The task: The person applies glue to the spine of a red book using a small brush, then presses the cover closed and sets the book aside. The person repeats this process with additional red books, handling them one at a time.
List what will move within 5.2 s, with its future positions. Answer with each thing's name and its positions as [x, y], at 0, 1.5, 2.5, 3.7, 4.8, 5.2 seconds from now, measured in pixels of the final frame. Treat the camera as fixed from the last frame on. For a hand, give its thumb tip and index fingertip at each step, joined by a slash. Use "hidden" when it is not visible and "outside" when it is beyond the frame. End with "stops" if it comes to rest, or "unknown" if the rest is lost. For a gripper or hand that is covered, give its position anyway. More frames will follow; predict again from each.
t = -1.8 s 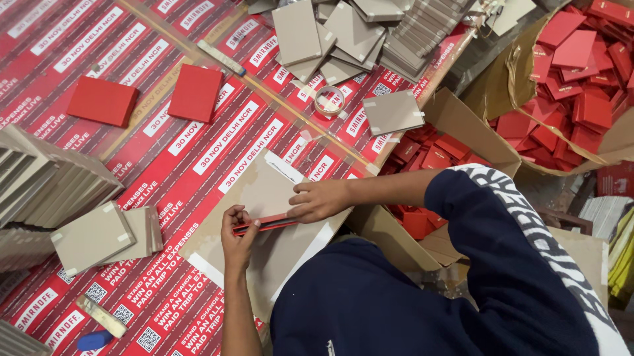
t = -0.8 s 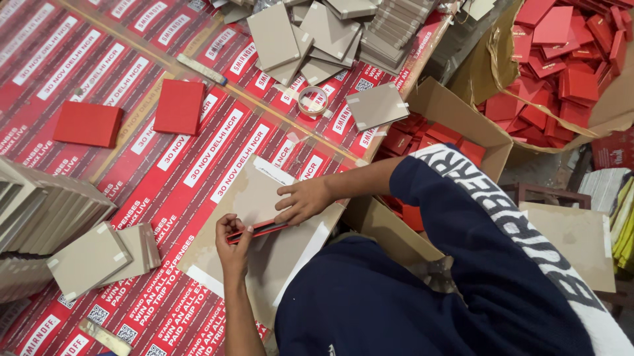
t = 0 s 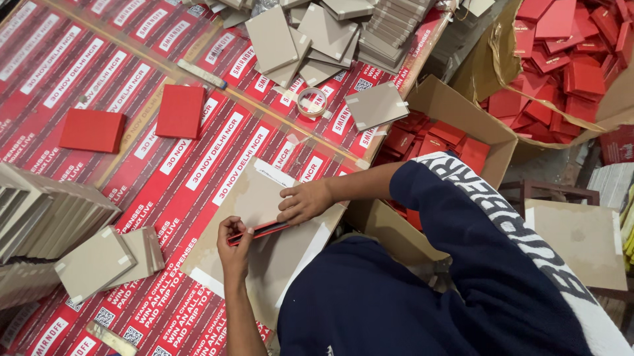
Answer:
red book with gold lettering: [259, 230] [259, 238] [287, 199] stops
flat metal blade tool with taped handle: hidden hidden [235, 237] [271, 228] [258, 213] [286, 224]
left hand: [252, 230]/[241, 221] [230, 248]/[230, 234] [251, 234]/[238, 220] [274, 242]/[258, 229] [260, 226]/[252, 209] [286, 237]/[280, 218]
right hand: [297, 223]/[290, 221] [295, 248]/[296, 243] [278, 212]/[260, 174] [267, 198]/[258, 178] stops

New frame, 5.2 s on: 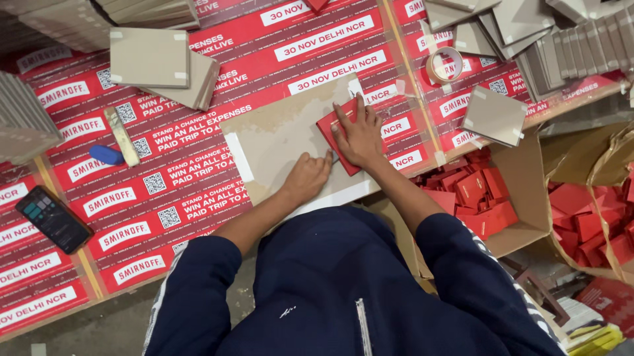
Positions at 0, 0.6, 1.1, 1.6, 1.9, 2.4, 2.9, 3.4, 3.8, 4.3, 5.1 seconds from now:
red book with gold lettering: [346, 136] [345, 135] [345, 134] [348, 137] [348, 137] [347, 137] [349, 137] [349, 128] [330, 116] [327, 122] [318, 121]
flat metal blade tool with taped handle: [330, 159] [326, 162] [319, 148] [341, 182] [341, 180] [338, 175] [315, 142] [271, 143] [288, 147] [295, 154] [284, 136]
left hand: [322, 171]/[329, 150] [319, 172]/[328, 153] [307, 163]/[316, 143] [343, 189]/[336, 178] [342, 186]/[339, 174] [336, 179]/[338, 166] [312, 148]/[311, 136] [268, 155]/[266, 148] [287, 162]/[281, 143] [292, 168]/[287, 150] [280, 148]/[278, 130]
right hand: [334, 127]/[335, 104] [335, 127]/[334, 106] [334, 126]/[333, 105] [324, 138]/[332, 109] [325, 138]/[331, 111] [327, 137]/[332, 113] [326, 136]/[333, 110] [333, 125]/[357, 87] [334, 139]/[353, 110] [332, 151]/[348, 118] [321, 154]/[332, 116]

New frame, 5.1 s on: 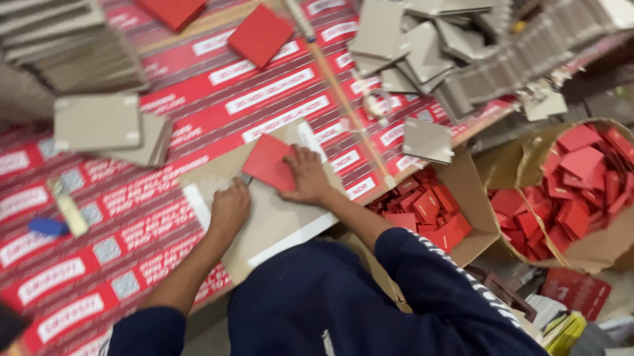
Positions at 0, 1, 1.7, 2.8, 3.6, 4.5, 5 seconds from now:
red book with gold lettering: [273, 164] [270, 164] [271, 169] [280, 167] [281, 167] [289, 182] [285, 188]
flat metal blade tool with taped handle: [243, 182] [242, 184] [291, 210] [290, 200] [248, 180] [166, 204] [166, 204]
left hand: [240, 195]/[235, 177] [238, 199]/[230, 184] [289, 213]/[276, 211] [282, 203]/[275, 205] [249, 186]/[240, 190] [311, 237]/[271, 157] [287, 233]/[271, 190]
right hand: [280, 194]/[286, 158] [272, 189]/[283, 160] [267, 189]/[278, 161] [257, 184]/[254, 155] [257, 182]/[258, 148] [294, 159]/[263, 148] [313, 149]/[295, 154]

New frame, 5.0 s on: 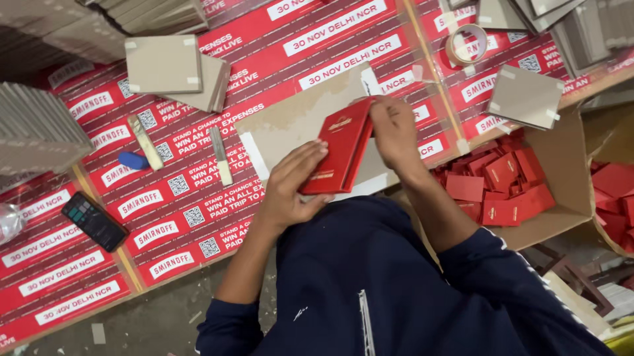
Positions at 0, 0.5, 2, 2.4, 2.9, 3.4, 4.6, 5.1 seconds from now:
red book with gold lettering: [339, 148] [349, 143] [334, 144] [339, 151] [340, 153] [330, 140] [326, 121] [326, 121]
flat metal blade tool with taped handle: [221, 156] [221, 156] [263, 119] [330, 120] [309, 151] [305, 117] [303, 154] [328, 149]
left hand: [336, 198]/[323, 151] [329, 183]/[322, 179] [250, 134]/[259, 119] [316, 120]/[330, 117] [294, 155]/[309, 147] [294, 128]/[301, 115] [298, 174]/[303, 151] [327, 166]/[324, 151]
right hand: [376, 105]/[355, 109] [393, 106]/[384, 112] [338, 128]/[340, 125] [346, 134]/[342, 132] [348, 137]/[343, 132] [338, 128]/[344, 127] [345, 115]/[347, 115] [338, 119]/[345, 115]

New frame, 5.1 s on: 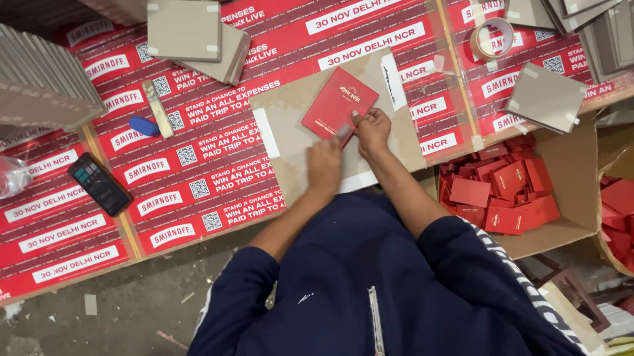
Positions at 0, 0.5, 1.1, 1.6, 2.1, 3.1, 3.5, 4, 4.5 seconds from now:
red book with gold lettering: [340, 108] [342, 106] [336, 118] [332, 120] [350, 90] [342, 108] [343, 107] [335, 109] [336, 110]
flat metal blade tool with taped handle: [339, 135] [298, 113] [340, 99] [347, 169] [327, 141] [320, 126] [303, 100] [373, 66] [370, 89]
left hand: [336, 152]/[335, 137] [295, 128]/[294, 108] [332, 109]/[338, 97] [335, 169]/[345, 161] [316, 156]/[328, 136] [307, 134]/[318, 121] [319, 114]/[304, 104] [362, 89]/[365, 67] [358, 107]/[364, 90]
right hand: [352, 107]/[360, 104] [352, 107]/[358, 102] [398, 78]/[349, 101] [386, 74]/[349, 105] [361, 109]/[366, 101] [336, 158]/[337, 138] [334, 159]/[336, 137] [332, 161]/[336, 142] [332, 161]/[333, 144]

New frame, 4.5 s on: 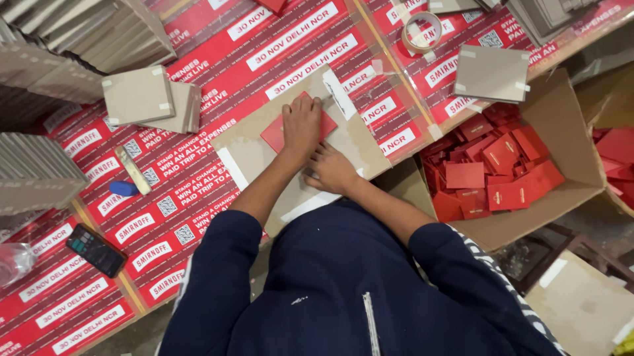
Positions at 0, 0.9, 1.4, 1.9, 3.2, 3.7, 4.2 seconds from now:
flat metal blade tool with taped handle: [325, 103] [320, 125] [318, 138] [261, 110] [294, 128] [323, 129] [251, 114]
left hand: [317, 123]/[320, 106] [275, 168]/[288, 160] [297, 144]/[320, 132] [259, 133]/[262, 105] [308, 136]/[301, 126] [321, 139]/[316, 118] [252, 127]/[243, 109]
right hand: [306, 179]/[304, 162] [313, 183]/[305, 158] [312, 184]/[303, 158] [309, 184]/[302, 155] [354, 126]/[335, 127] [321, 138]/[322, 133] [312, 138]/[313, 124]

